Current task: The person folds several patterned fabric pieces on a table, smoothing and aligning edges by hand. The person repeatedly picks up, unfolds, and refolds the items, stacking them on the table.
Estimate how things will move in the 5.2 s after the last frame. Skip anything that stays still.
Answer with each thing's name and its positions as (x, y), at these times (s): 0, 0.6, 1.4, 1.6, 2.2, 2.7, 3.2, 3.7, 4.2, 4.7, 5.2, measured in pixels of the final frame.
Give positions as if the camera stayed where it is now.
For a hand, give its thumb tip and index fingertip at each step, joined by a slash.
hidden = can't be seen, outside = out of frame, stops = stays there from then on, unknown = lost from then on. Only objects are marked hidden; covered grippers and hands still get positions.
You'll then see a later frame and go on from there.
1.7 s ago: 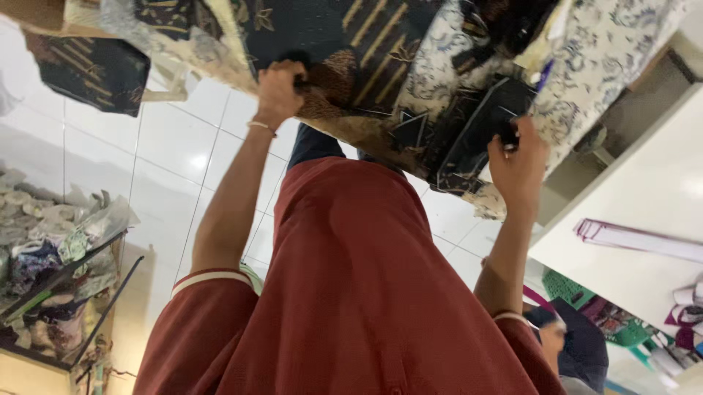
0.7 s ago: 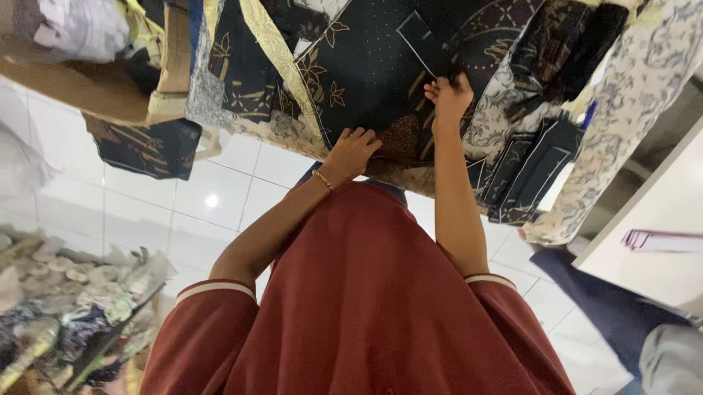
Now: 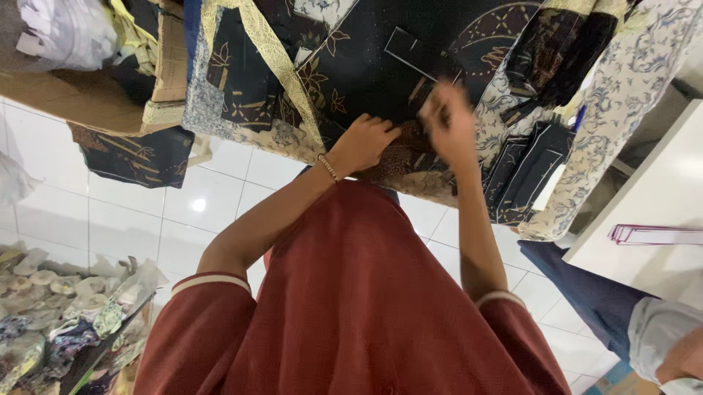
black batik fabric panel: (401, 88) (425, 29) outside (436, 7) (419, 19) (374, 71) (376, 39) (391, 20) (398, 15) (376, 55) (351, 99)
left hand: (376, 149)/(397, 130) (456, 53)/(473, 30) (410, 43)/(382, 59) (409, 36)/(402, 45) (413, 43)/(400, 60) (353, 112)/(341, 101) (358, 93)/(348, 85) (382, 55)/(376, 59) (402, 46)/(368, 59) (380, 62)/(374, 37) (343, 109)/(342, 67)
right hand: (425, 108)/(437, 92) (494, 56)/(490, 39) (457, 27)/outside (417, 76)/(421, 38) (427, 79)/(431, 35) (371, 140)/(364, 108) (410, 62)/(423, 36) (433, 27)/(448, 6) (417, 31)/(439, 0) (413, 64)/(439, 17) (367, 156)/(366, 128)

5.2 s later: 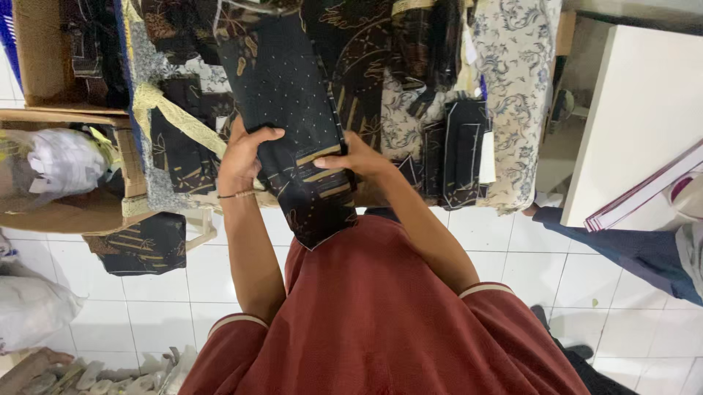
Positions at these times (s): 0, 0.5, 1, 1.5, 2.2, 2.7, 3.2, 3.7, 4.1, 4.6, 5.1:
black batik fabric panel: (288, 121) (407, 113) (516, 90) (471, 90) (398, 91) (371, 75) (364, 91) (381, 86) (366, 86) (364, 86) (376, 83)
left hand: (280, 131)/(272, 97) (402, 133)/(367, 102) (504, 113)/(475, 79) (463, 115)/(436, 89) (388, 111)/(362, 103) (362, 75)/(384, 78) (348, 94)/(367, 94) (346, 120)/(334, 111) (345, 118)/(326, 115) (346, 112)/(329, 109) (359, 101)/(345, 92)
right hand: (319, 165)/(316, 142) (417, 146)/(419, 138) (526, 122)/(523, 116) (484, 118)/(482, 110) (407, 109)/(408, 96) (389, 113)/(384, 85) (382, 106)/(384, 99) (425, 79)/(431, 68) (359, 137)/(357, 93) (396, 100)/(404, 75) (407, 87)/(424, 72)

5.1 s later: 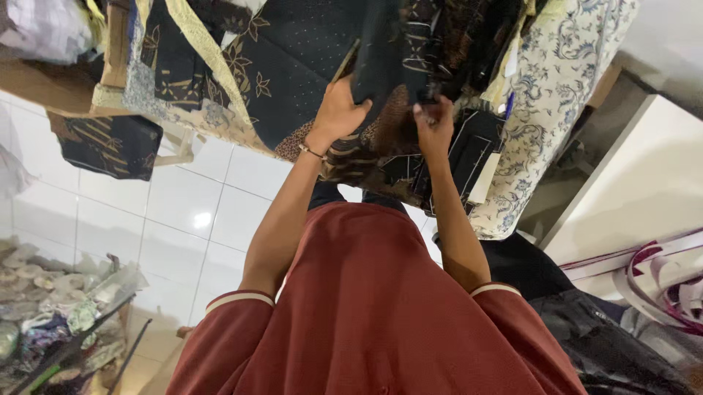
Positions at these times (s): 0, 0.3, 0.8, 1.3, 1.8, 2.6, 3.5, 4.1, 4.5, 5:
black batik fabric panel: (390, 88) (442, 89) (522, 70) outside outside outside stops
yellow fabric strip: (207, 49) (207, 49) (207, 49) (207, 49) (207, 49) (207, 49) (263, 8) (308, 7) (325, 32) (335, 36)
bunch of small black fabric cutouts: hidden hidden hidden hidden hidden (223, 47) (222, 19) (244, 23) (265, 18) (287, 37)
left hand: (369, 101)/(358, 86) (422, 107)/(443, 54) (482, 67)/(486, 22) outside outside (233, 74)/(221, 70) (242, 40)/(222, 37) (249, 36)/(227, 30) (269, 37)/(254, 2) (279, 37)/(274, 40)
right hand: (418, 103)/(437, 94) (459, 86)/(431, 69) (524, 104)/(520, 94) (604, 26)/(621, 15) (578, 29)/(599, 19) (311, 93)/(308, 73) outside outside outside outside

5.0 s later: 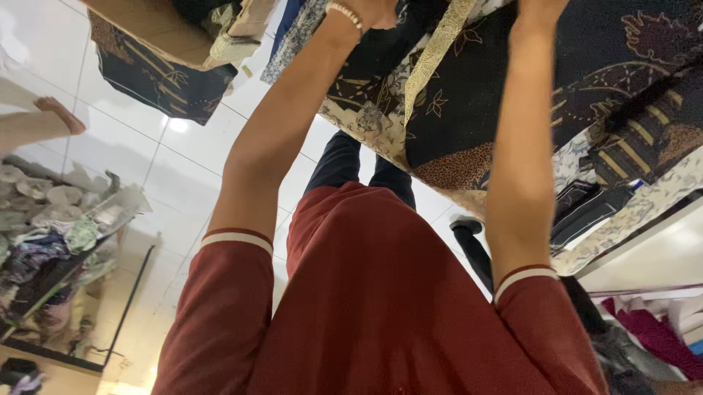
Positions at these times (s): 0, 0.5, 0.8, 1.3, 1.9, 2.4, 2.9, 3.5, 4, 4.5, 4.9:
bunch of small black fabric cutouts: (395, 13) (378, 10) (318, 31) (292, 66) (293, 93) (299, 90) (345, 63) (429, 33) (422, 32) (424, 4) (424, 4)
small black rectangular fabric piece: hidden hidden hidden hidden hidden hidden outside (651, 151) (655, 144) (551, 77) (546, 78)
left hand: (386, 10)/(379, 9) (375, 19)/(375, 1) (322, 41)/(311, 35) (287, 74)/(277, 66) (289, 99)/(283, 96) (296, 97)/(289, 94) (341, 70)/(332, 47) (425, 37)/(423, 16) (411, 42)/(419, 19) (437, 66)/(428, 39) (462, 121)/(444, 90)
right hand: outside (452, 45)/(452, 40) (437, 65)/(437, 59) (381, 45)/(388, 23) (390, 7)/outside unknown

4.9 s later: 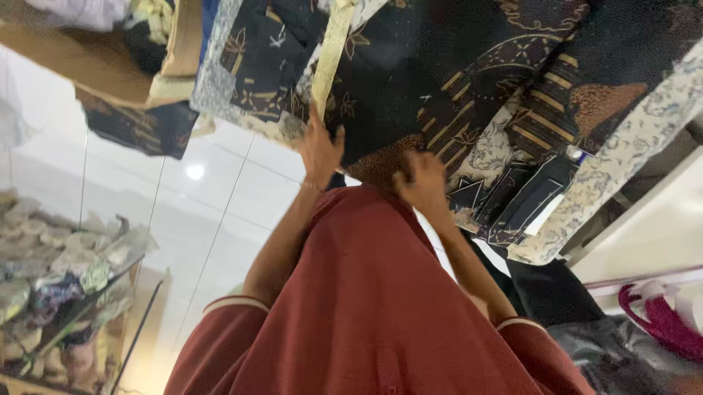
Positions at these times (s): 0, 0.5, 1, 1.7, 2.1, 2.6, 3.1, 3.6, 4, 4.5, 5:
black batik fabric panel: (439, 71) (418, 94) (418, 91) (459, 33) (455, 26) (445, 8) outside outside outside stops
black batik fabric panel: hidden hidden hidden (535, 17) (535, 17) (535, 17) (535, 17) (535, 17) (566, 24) (665, 20) outside
yellow fabric strip: (332, 49) (290, 90) (355, 82) stops
left hand: (343, 125)/(311, 99) (280, 101)/(257, 94) (353, 140)/(336, 129) (410, 83)/(395, 81) (424, 57)/(402, 74) (423, 44)/(412, 36) outside outside (434, 137)/(438, 98) (491, 67)/(463, 46) (530, 28)/(501, 34)
right hand: (397, 174)/(408, 153) (360, 183)/(360, 158) (355, 188)/(364, 155) outside outside outside outside (548, 22)/(590, 12) (584, 14)/(649, 1) outside (616, 14)/outside

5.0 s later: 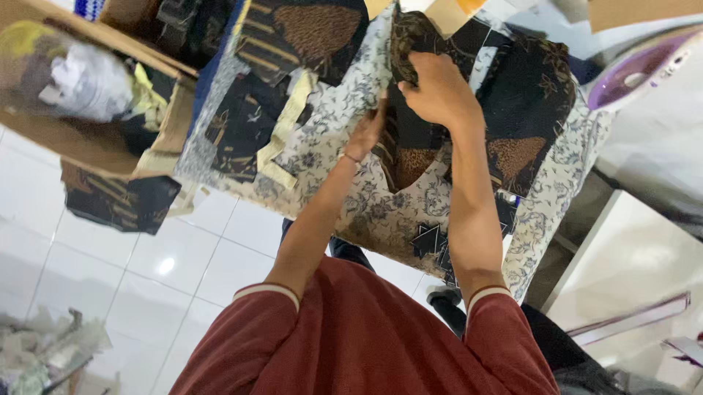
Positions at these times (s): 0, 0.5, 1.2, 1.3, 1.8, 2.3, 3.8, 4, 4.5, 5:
black batik fabric panel: (423, 110) (359, 115) (327, 171) (326, 172) (318, 189) (316, 197) (324, 206) (321, 206) (309, 210) (324, 210)
left hand: (383, 95)/(377, 102) (341, 120)/(378, 122) (288, 193)/(319, 189) (280, 201)/(311, 196) (288, 227)/(273, 216) (305, 228)/(312, 219) (314, 231)/(316, 219) (316, 217)/(317, 213) (321, 175)/(317, 176) (317, 187)/(314, 181)
right hand: (399, 79)/(412, 61) (358, 171)/(346, 168) (311, 236)/(302, 220) (304, 239)/(298, 222) (309, 248)/(313, 232) (329, 233)/(325, 229) (337, 225)/(334, 222) (332, 220)/(332, 216) (330, 211)/(336, 198) (333, 235)/(332, 233)

